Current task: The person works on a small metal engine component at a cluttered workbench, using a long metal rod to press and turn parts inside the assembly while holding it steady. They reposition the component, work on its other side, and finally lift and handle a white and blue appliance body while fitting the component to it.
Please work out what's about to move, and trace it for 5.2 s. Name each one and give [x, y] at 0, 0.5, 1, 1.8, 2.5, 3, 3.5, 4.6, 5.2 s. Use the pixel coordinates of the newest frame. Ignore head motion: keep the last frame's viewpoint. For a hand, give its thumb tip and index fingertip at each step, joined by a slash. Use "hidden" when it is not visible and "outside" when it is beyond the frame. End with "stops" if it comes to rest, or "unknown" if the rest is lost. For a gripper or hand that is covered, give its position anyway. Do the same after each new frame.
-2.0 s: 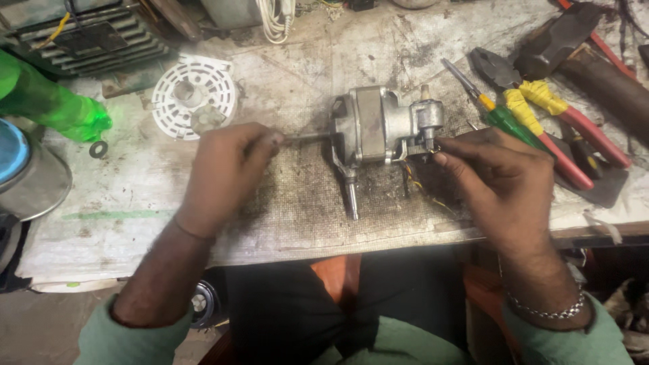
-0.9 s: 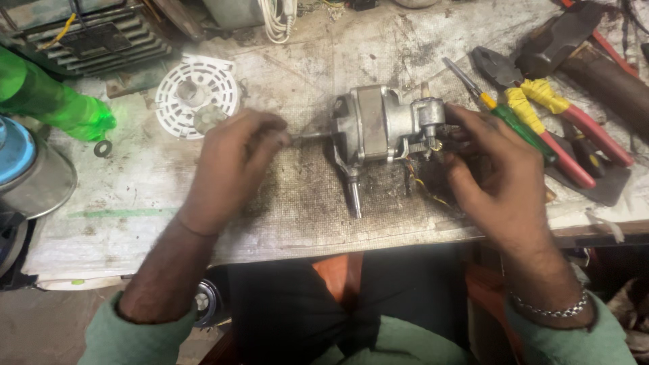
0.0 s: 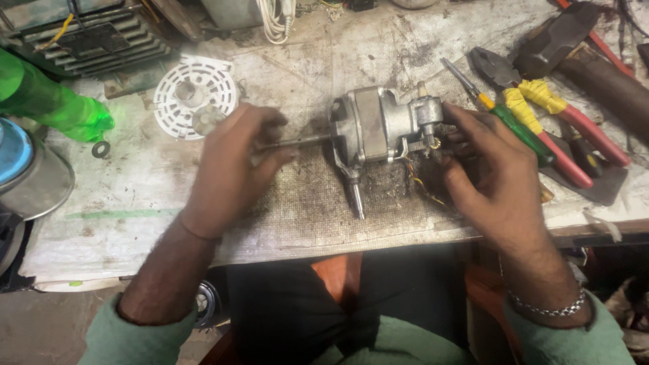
left hand: [295, 149]/[285, 128] [293, 152]/[290, 125] [294, 151]/[286, 131] [294, 144]/[295, 129] [297, 149]/[295, 114] [294, 146]/[293, 107] [298, 147]/[297, 111] [295, 160]/[287, 128] [270, 134]/[276, 135]
right hand: [452, 168]/[449, 104] [450, 167]/[446, 105] [443, 165]/[447, 107] [445, 166]/[447, 102] [444, 168]/[447, 105] [445, 167]/[445, 105] [442, 167]/[447, 105] [444, 170]/[450, 103] [452, 174]/[444, 118]

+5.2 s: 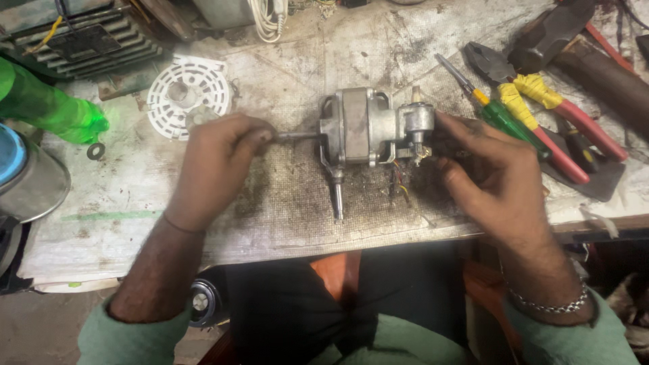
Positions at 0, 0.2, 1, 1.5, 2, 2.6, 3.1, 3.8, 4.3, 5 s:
left hand: [267, 133]/[273, 133] [273, 138]/[270, 126] [268, 132]/[270, 138] [268, 134]/[276, 130] [270, 132]/[270, 137] [275, 138]/[270, 130] [283, 140]/[273, 132] [276, 140]/[271, 130] [279, 142]/[272, 134] [278, 137]/[272, 125]
right hand: [450, 171]/[441, 114] [451, 175]/[441, 117] [449, 169]/[441, 111] [449, 169]/[442, 110] [450, 168]/[441, 110] [435, 148]/[444, 87] [434, 127]/[424, 86] [426, 135]/[419, 90] [422, 138]/[421, 90] [425, 149]/[419, 88]

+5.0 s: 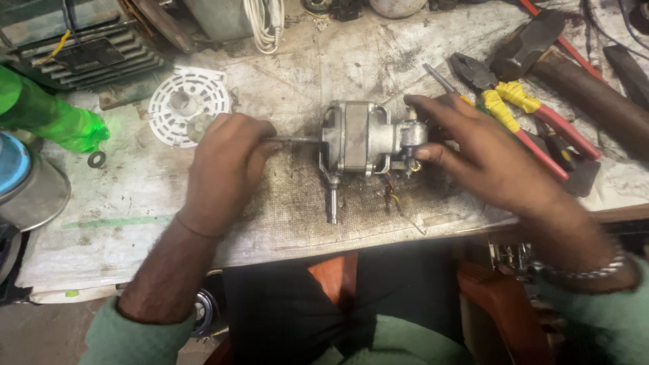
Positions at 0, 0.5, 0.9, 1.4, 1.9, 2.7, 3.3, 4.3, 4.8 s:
left hand: [274, 144]/[269, 133] [275, 147]/[270, 137] [277, 147]/[269, 137] [275, 152]/[266, 144] [278, 148]/[271, 144] [274, 144]/[273, 126] [278, 149]/[276, 144] [280, 151]/[273, 131] [281, 158]/[269, 135]
right hand: [416, 154]/[408, 96] [417, 140]/[410, 93] [444, 139]/[431, 98] [453, 161]/[430, 113] [443, 158]/[434, 117] [431, 167]/[432, 121] [428, 163]/[431, 120] [430, 159]/[432, 152] [434, 170]/[437, 153]

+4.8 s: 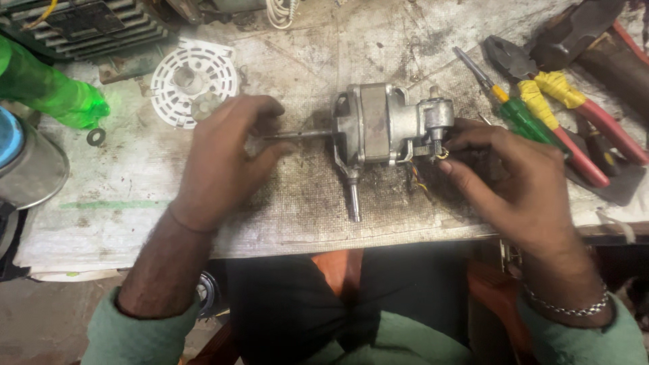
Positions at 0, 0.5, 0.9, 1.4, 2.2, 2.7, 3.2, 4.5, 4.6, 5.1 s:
small silver fan motor with long shaft: [375, 124] [373, 124] [373, 123] [375, 123] [363, 110] [365, 114] [378, 137] [392, 150] stops
left hand: [290, 143]/[278, 118] [286, 136]/[284, 109] [286, 131]/[289, 114] [279, 138]/[276, 134] [348, 234]/[328, 232] [359, 152]/[341, 129] [306, 105]/[310, 112] [308, 104]/[307, 140] [307, 104]/[311, 138] [305, 102]/[319, 130]
right hand: [451, 165]/[456, 146] [447, 165]/[451, 148] [446, 162]/[450, 148] [444, 168]/[453, 145] [509, 160]/[499, 142] [410, 197]/[419, 186] [473, 138]/[473, 123] [474, 152]/[470, 138] [480, 144]/[472, 140] [472, 149]/[455, 135]

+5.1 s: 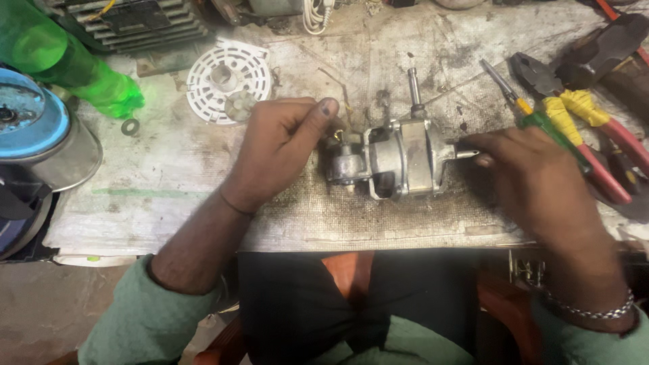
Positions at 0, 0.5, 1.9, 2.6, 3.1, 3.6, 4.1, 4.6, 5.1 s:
right hand: [487, 162]/[471, 147] [486, 161]/[478, 143] [493, 159]/[489, 151] [487, 173]/[506, 153] [495, 166]/[496, 148] stops

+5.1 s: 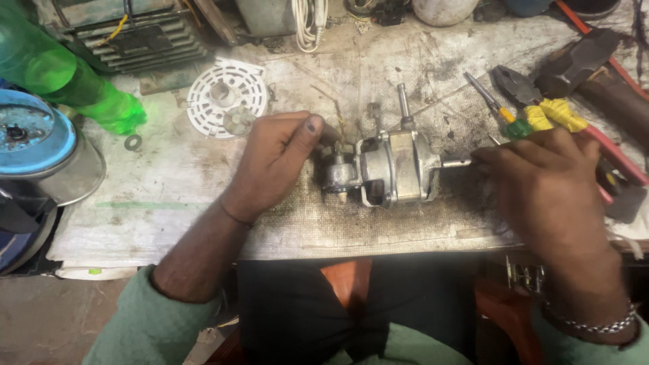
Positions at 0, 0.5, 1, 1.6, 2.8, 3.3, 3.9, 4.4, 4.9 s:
left hand: [316, 118]/[335, 144] [316, 117]/[334, 141] [316, 117]/[334, 144] [316, 119]/[334, 144] [317, 118]/[335, 143] [317, 118]/[333, 142] [315, 119]/[332, 143] [316, 120]/[333, 144] [328, 151]/[335, 150]
right hand: [480, 163]/[483, 156] [486, 159]/[488, 158] [488, 162]/[479, 160] [476, 158]/[480, 156] [476, 178]/[481, 157] [475, 176]/[477, 159] [480, 166]/[471, 157] [485, 166]/[475, 154] [480, 169]/[469, 149]

